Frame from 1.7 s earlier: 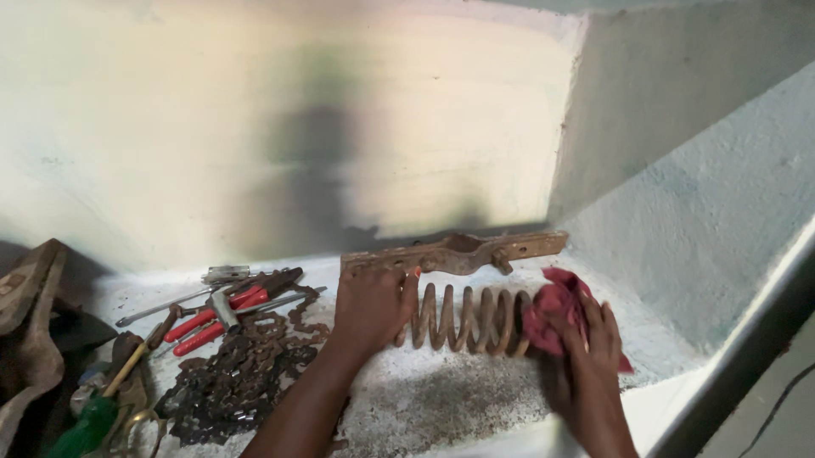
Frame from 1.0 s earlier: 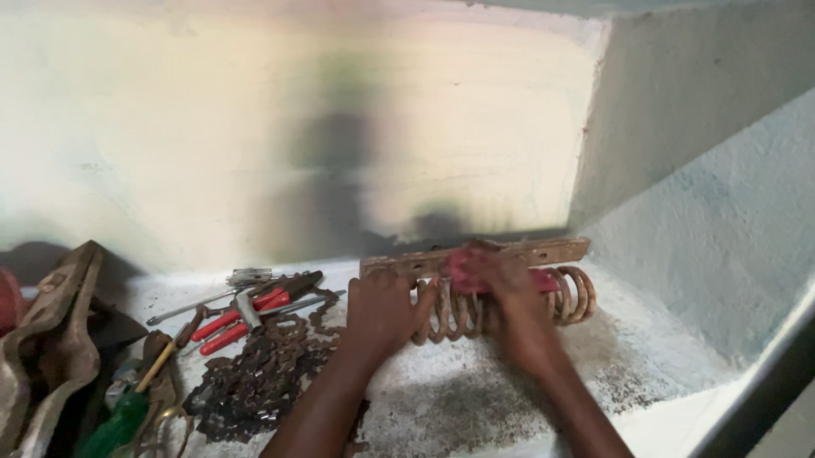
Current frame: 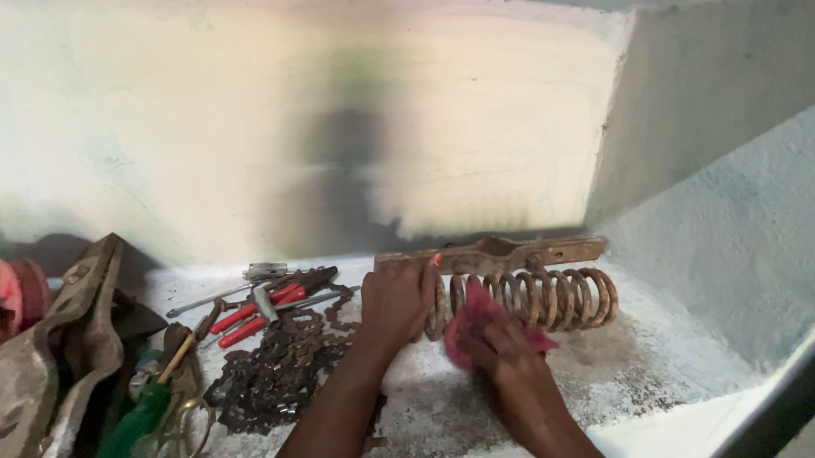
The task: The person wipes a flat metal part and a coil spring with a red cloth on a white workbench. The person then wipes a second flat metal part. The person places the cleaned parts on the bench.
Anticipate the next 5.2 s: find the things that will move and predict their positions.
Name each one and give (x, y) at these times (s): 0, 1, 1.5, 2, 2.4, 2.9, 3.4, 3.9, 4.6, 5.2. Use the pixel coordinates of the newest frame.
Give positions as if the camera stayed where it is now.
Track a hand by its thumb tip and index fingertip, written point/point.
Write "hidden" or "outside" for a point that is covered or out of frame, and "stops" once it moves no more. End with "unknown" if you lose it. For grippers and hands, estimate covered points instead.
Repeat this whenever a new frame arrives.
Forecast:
red cloth: (481, 321) (439, 272) (439, 259) (433, 262) (406, 277) (419, 266) (483, 248) (473, 313) (490, 230) (512, 268)
rusty coil spring: (512, 303) (492, 280) (483, 283) stops
left hand: (436, 263)/(418, 284) (407, 262)/(399, 256) (396, 262)/(374, 259) (384, 262)/(381, 261) (384, 259)/(377, 259) (384, 258)/(380, 264) (385, 257)/(370, 258) (381, 258)/(372, 258) stops
right hand: (492, 367)/(459, 340) (461, 310)/(418, 300) (446, 274)/(415, 266) (434, 285)/(417, 274) (396, 321)/(384, 311) (413, 313)/(396, 291) (497, 268)/(479, 235) (463, 312)/(453, 297) (491, 249)/(478, 221) (521, 297)/(510, 277)

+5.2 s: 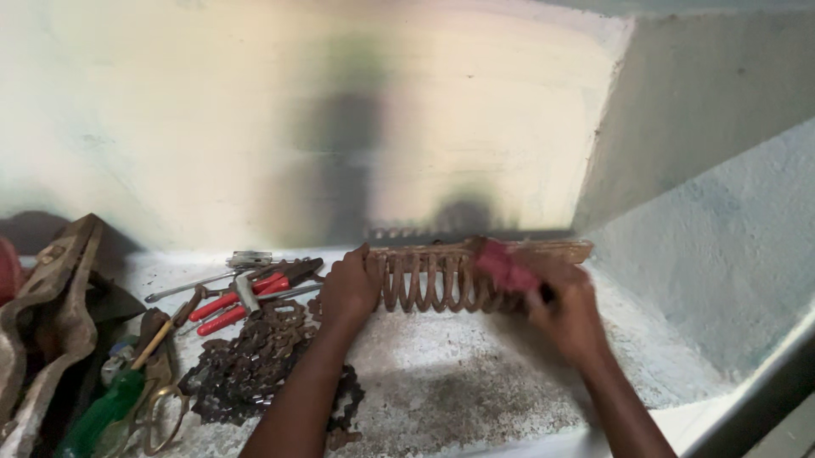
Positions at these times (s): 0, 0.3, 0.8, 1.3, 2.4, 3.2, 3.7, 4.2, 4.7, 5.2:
red cloth: (504, 267) (508, 271) (531, 261) (555, 267) (588, 285) (590, 282) (601, 276) (586, 306) (643, 257) (574, 286)
right hand: (512, 298)/(502, 277) (515, 310)/(490, 283) (556, 285)/(532, 247) (574, 298)/(552, 281) (591, 336)/(570, 306) (576, 341)/(564, 320) (609, 287)/(595, 270) (580, 309)/(570, 312) (590, 281)/(587, 276) (578, 321)/(578, 283)

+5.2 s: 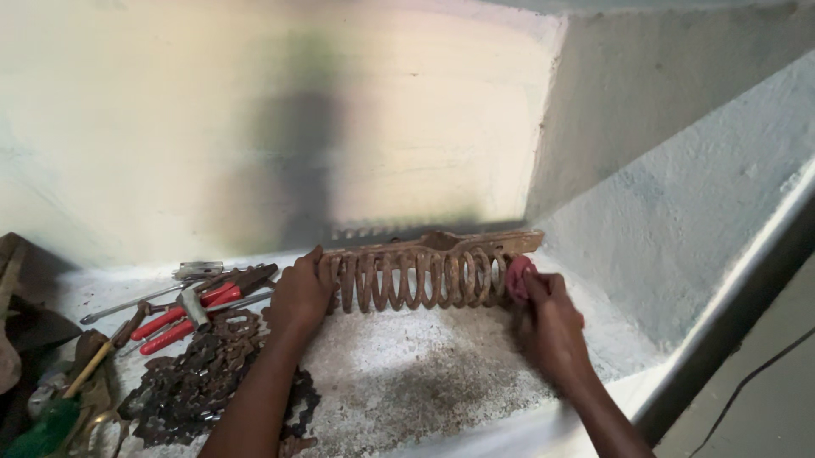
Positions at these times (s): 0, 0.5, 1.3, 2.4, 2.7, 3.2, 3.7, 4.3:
red cloth: (520, 276) (511, 313) (480, 321) (458, 263) (448, 322) (435, 287) (438, 244) (420, 276)
right hand: (524, 309)/(523, 273) (511, 327)/(514, 312) (485, 331)/(481, 326) (468, 290)/(461, 249) (462, 348)/(455, 335) (448, 334)/(441, 284) (459, 271)/(449, 228) (435, 296)/(420, 249)

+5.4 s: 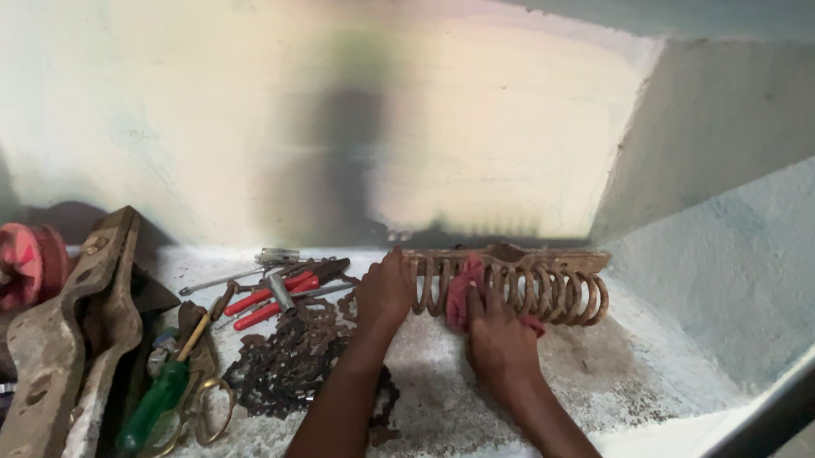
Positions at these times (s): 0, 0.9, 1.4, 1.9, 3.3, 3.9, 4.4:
red cloth: (466, 293) (451, 301) (428, 261) (433, 304) (483, 251) (508, 363) (555, 312)
rusty coil spring: (498, 290) (502, 291) (500, 294) (505, 306) (513, 315) (509, 315) (514, 323)
left hand: (407, 258)/(398, 250) (408, 258)/(398, 250) (390, 237)/(401, 266) (394, 242)/(399, 269) (415, 266)/(392, 252) (411, 263)/(402, 268) (438, 259)/(404, 260)
right hand: (484, 324)/(475, 282) (475, 337)/(461, 294) (452, 286)/(421, 246) (472, 324)/(439, 281) (488, 285)/(495, 259) (530, 412)/(495, 374) (558, 341)/(552, 293)

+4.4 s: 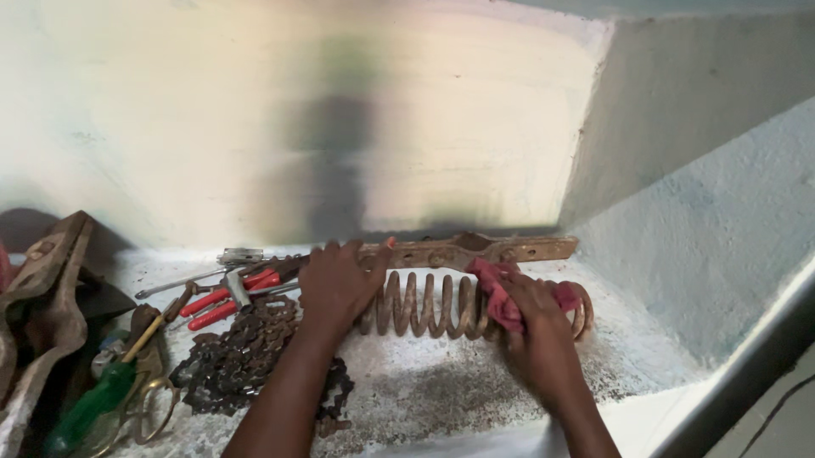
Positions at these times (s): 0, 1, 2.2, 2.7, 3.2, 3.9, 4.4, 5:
red cloth: (507, 293) (490, 309) (523, 340) (535, 304) (573, 306) (657, 353) (583, 387) (442, 340)
rusty coil spring: (469, 307) (475, 319) (483, 321) (480, 321) (480, 322) (485, 325) (484, 326) (469, 326)
left hand: (390, 246)/(360, 251) (420, 278)/(385, 302) (416, 278)/(388, 261) (417, 278)/(386, 295) (415, 278)/(386, 286) (414, 276)/(391, 272) (415, 278)/(389, 291) (372, 241)/(389, 265)
right hand: (511, 321)/(503, 274) (486, 356)/(485, 307) (521, 385)/(518, 354) (522, 344)/(517, 300) (577, 357)/(567, 303) (643, 404)/(655, 356) (595, 413)/(592, 383) (440, 364)/(426, 331)

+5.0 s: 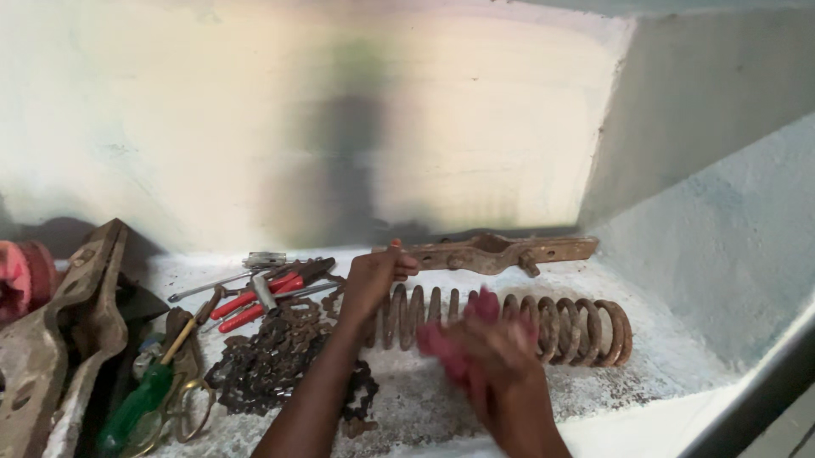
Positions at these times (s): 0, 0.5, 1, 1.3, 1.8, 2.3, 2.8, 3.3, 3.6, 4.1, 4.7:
red cloth: (469, 337) (421, 346) (406, 315) (465, 279) (477, 270) (504, 309) (573, 324) (552, 252) (503, 282) (525, 317) (517, 283)
rusty coil spring: (494, 324) (503, 328) (500, 325) (495, 324) (498, 324) (501, 324) (492, 324) (494, 299) (490, 290) (486, 282) (485, 277)
left hand: (398, 240)/(414, 264) (378, 234)/(415, 265) (367, 233)/(409, 260) (380, 235)/(410, 263) (415, 257)/(409, 265) (423, 272)/(411, 269) (416, 264)/(406, 264) (465, 295)/(444, 270) (459, 306)/(444, 260) (445, 280)/(431, 256) (448, 304)/(450, 261)
right hand: (467, 360)/(453, 328) (425, 384)/(408, 351) (407, 357)/(381, 334) (486, 307)/(458, 278) (505, 310)/(488, 292) (520, 345)/(496, 301) (590, 357)/(575, 308) (573, 262)/(562, 240) (503, 302)/(497, 271) (542, 327)/(514, 299) (523, 330)/(509, 287)

